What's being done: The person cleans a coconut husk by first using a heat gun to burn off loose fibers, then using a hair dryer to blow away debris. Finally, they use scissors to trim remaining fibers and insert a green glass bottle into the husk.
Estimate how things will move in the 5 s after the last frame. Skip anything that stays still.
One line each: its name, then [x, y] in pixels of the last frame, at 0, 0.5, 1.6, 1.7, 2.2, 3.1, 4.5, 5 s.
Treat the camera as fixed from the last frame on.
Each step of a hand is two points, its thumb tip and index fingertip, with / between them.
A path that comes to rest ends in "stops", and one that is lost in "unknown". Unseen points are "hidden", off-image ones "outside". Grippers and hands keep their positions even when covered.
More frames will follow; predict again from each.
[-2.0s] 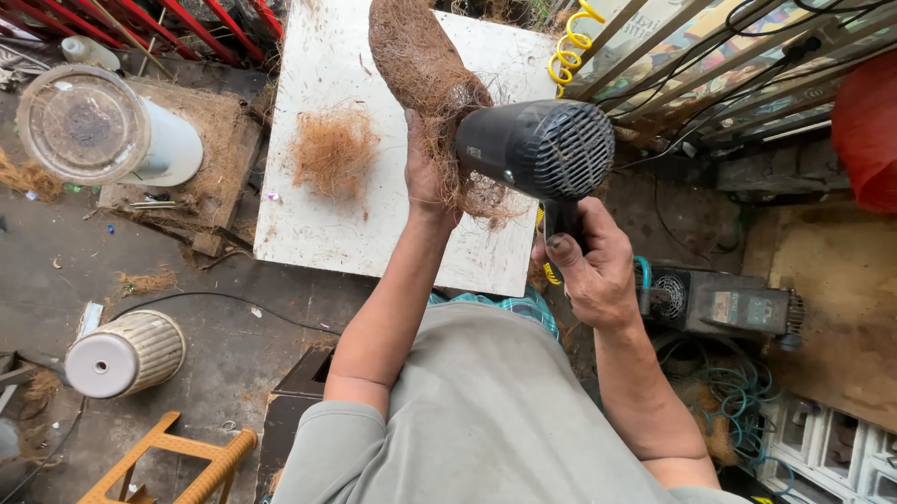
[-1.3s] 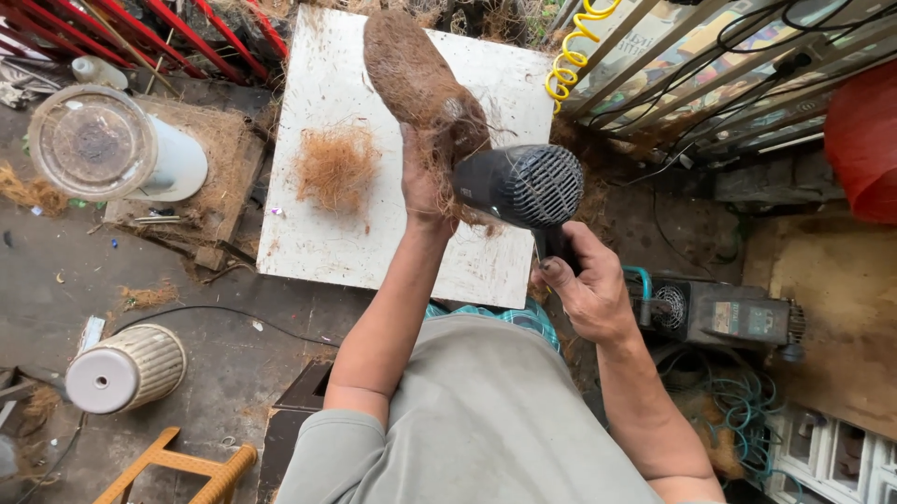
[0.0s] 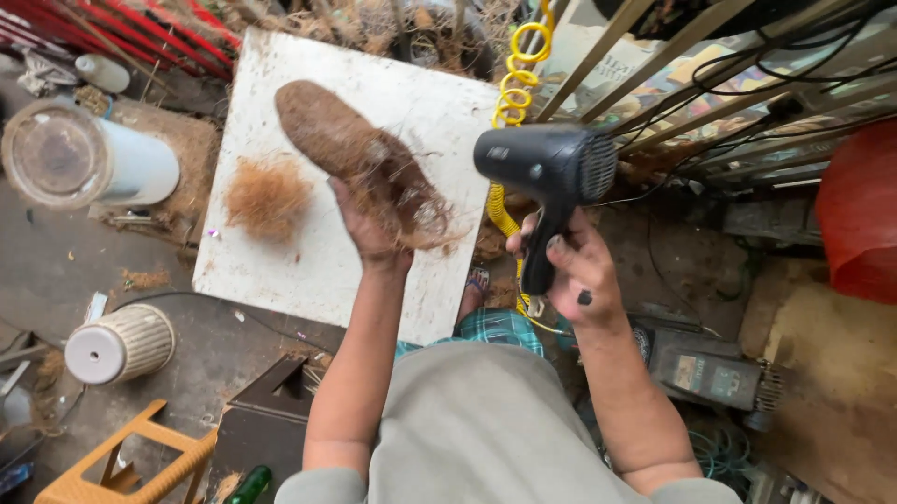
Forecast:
black hair dryer: [549, 168] [796, 40] [773, 13] [760, 13] [653, 24] stops
shoe-shaped coconut fiber husk: [362, 158] [352, 189] [371, 194] [362, 199] [300, 213] [163, 327] [159, 330] [182, 329]
left hand: [325, 180]/[364, 140] [338, 214]/[361, 181] [361, 231]/[377, 211] [351, 235]/[367, 209] [306, 253]/[317, 223] [198, 344]/[207, 325] [217, 375]/[172, 354] [218, 374]/[181, 355]
right hand: [549, 241]/[545, 215] [754, 50]/[757, 25] outside outside [589, 120]/[558, 99] [193, 416]/[212, 347] [249, 381]/[218, 373] [219, 391]/[198, 377]

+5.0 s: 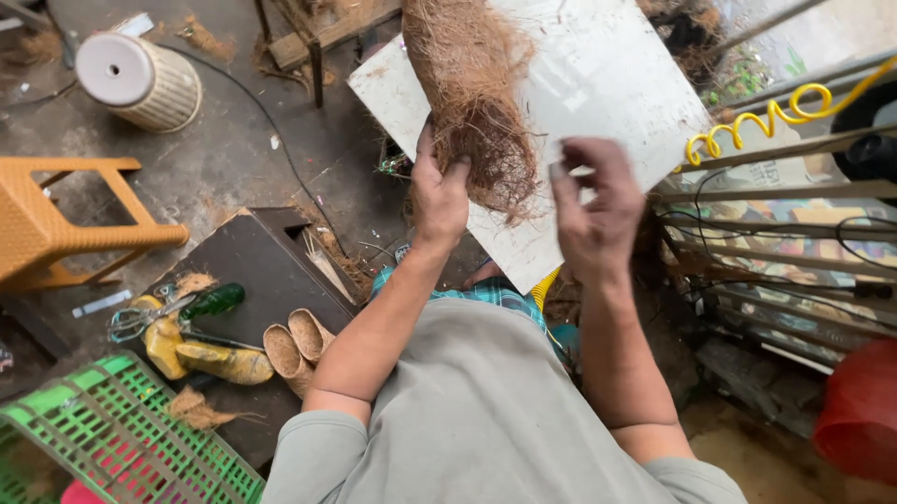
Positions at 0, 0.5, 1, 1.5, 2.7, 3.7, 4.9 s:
shoe-shaped coconut fiber husk: [472, 95] [314, 126] [160, 211] [63, 246] [189, 283] [222, 237] [81, 205]
left hand: [458, 161]/[440, 118] [255, 195]/[259, 151] [185, 270]/[75, 210] [139, 264]/[70, 302] [158, 241]/[187, 241] [180, 214]/[216, 203] [63, 178]/[115, 196]
right hand: [546, 170]/[543, 143] [374, 168]/[365, 159] [169, 169]/[159, 174] outside [50, 261]/[72, 272] [150, 255]/[164, 255] [54, 232]/[73, 235]

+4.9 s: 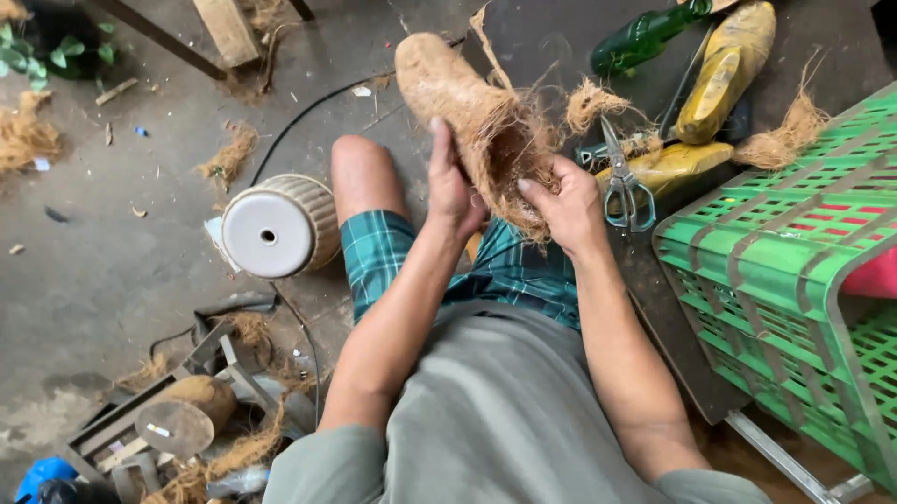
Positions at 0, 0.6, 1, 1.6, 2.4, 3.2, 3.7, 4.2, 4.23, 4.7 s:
shoe-shaped coconut fiber husk: [479, 129] [495, 170] [488, 171] [473, 164] [465, 158] [524, 198] [541, 240] stops
left hand: [438, 116]/[463, 96] [465, 163]/[479, 144] [452, 168]/[479, 144] [440, 167]/[485, 145] [475, 179]/[439, 140] [498, 208]/[438, 171] [514, 274]/[502, 214] [512, 277]/[499, 232] [512, 277]/[498, 232] [519, 279]/[505, 222]
right hand: [520, 175]/[526, 156] [521, 187]/[546, 173] [529, 190]/[550, 165] [520, 284]/[499, 206] [503, 232]/[499, 220] [558, 223]/[566, 227] [565, 273]/[559, 229] [574, 268]/[578, 252] [577, 270]/[576, 248] [563, 264]/[564, 250]

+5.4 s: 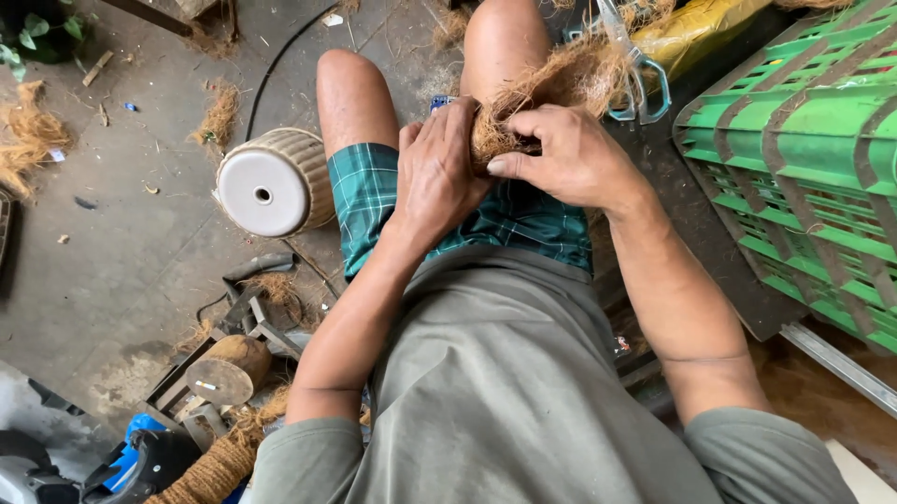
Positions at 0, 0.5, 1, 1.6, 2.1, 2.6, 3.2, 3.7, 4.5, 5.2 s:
shoe-shaped coconut fiber husk: [540, 95] [545, 95] [513, 145] [511, 145] [511, 147] [512, 140] [515, 100] [492, 170] [503, 84] [430, 36]
left hand: [491, 175]/[478, 110] [517, 188]/[482, 104] [499, 195]/[517, 144] [476, 187]/[482, 175] [488, 192]/[485, 180] [497, 168]/[479, 58] [491, 181]/[473, 98] [426, 184]/[468, 136] [376, 51]/[362, 5] [399, 55]/[448, 30]
right hand: [491, 161]/[532, 162] [498, 168]/[512, 165] [509, 205]/[536, 200] [507, 205]/[509, 181] [519, 204]/[505, 167] [517, 172]/[516, 157] [523, 136]/[523, 97] [546, 148]/[518, 96] [539, 49]/[544, 50] outside/[672, 2]

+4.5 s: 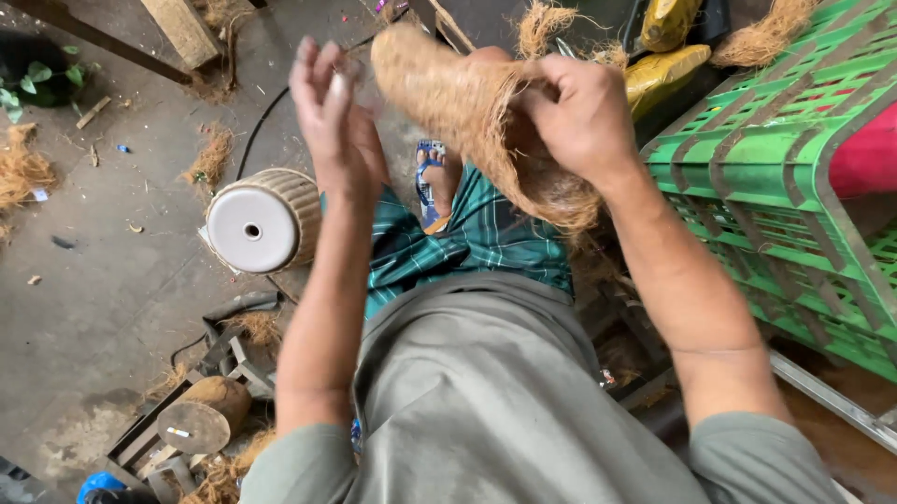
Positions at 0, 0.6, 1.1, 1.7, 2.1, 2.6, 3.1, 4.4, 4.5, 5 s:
shoe-shaped coconut fiber husk: [484, 123] [420, 85] [362, 78] [373, 79] [392, 108] [389, 107] [370, 105] [408, 118] [409, 110] [358, 98]
green glass bottle: hidden outside outside [481, 90] [461, 161] [452, 158] [447, 133] [483, 128] [476, 129] [456, 164]
left hand: [374, 95]/[363, 58] [394, 98]/[435, 81] [327, 97]/[373, 68] [330, 68]/[377, 57] [357, 101]/[395, 95] [339, 100]/[383, 79] [334, 120]/[393, 87] [357, 115]/[421, 97] [365, 111]/[420, 119] [321, 125]/[355, 76]
right hand: [513, 95]/[517, 96] [627, 55]/[616, 58] outside [530, 137]/[526, 50] [507, 189]/[479, 125] [495, 191]/[479, 123] [485, 182]/[479, 102] [509, 168]/[503, 89] [504, 173]/[504, 96] [479, 200]/[477, 153]

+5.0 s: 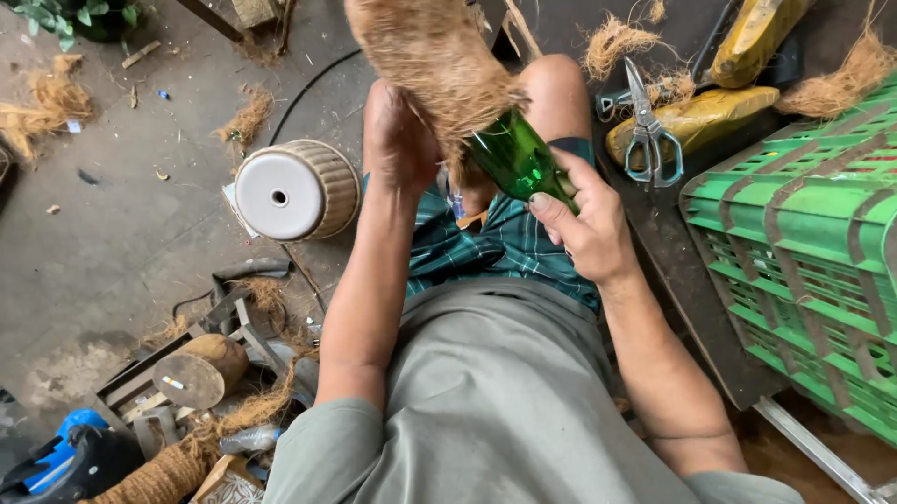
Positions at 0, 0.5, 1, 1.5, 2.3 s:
shoe-shaped coconut fiber husk: [437, 73] [403, 70] [380, 90] [376, 73] [410, 71]
green glass bottle: [516, 157] [489, 140] [683, 50] [488, 158] [500, 155]
left hand: [398, 93]/[437, 50] [368, 73]/[414, 46] [321, 95]/[373, 58] [327, 102]/[383, 52] [351, 80]/[386, 42]
right hand: [535, 196]/[538, 150] [515, 205]/[542, 136] [687, 112]/[737, 75] [529, 220]/[551, 162] [535, 216]/[561, 152]

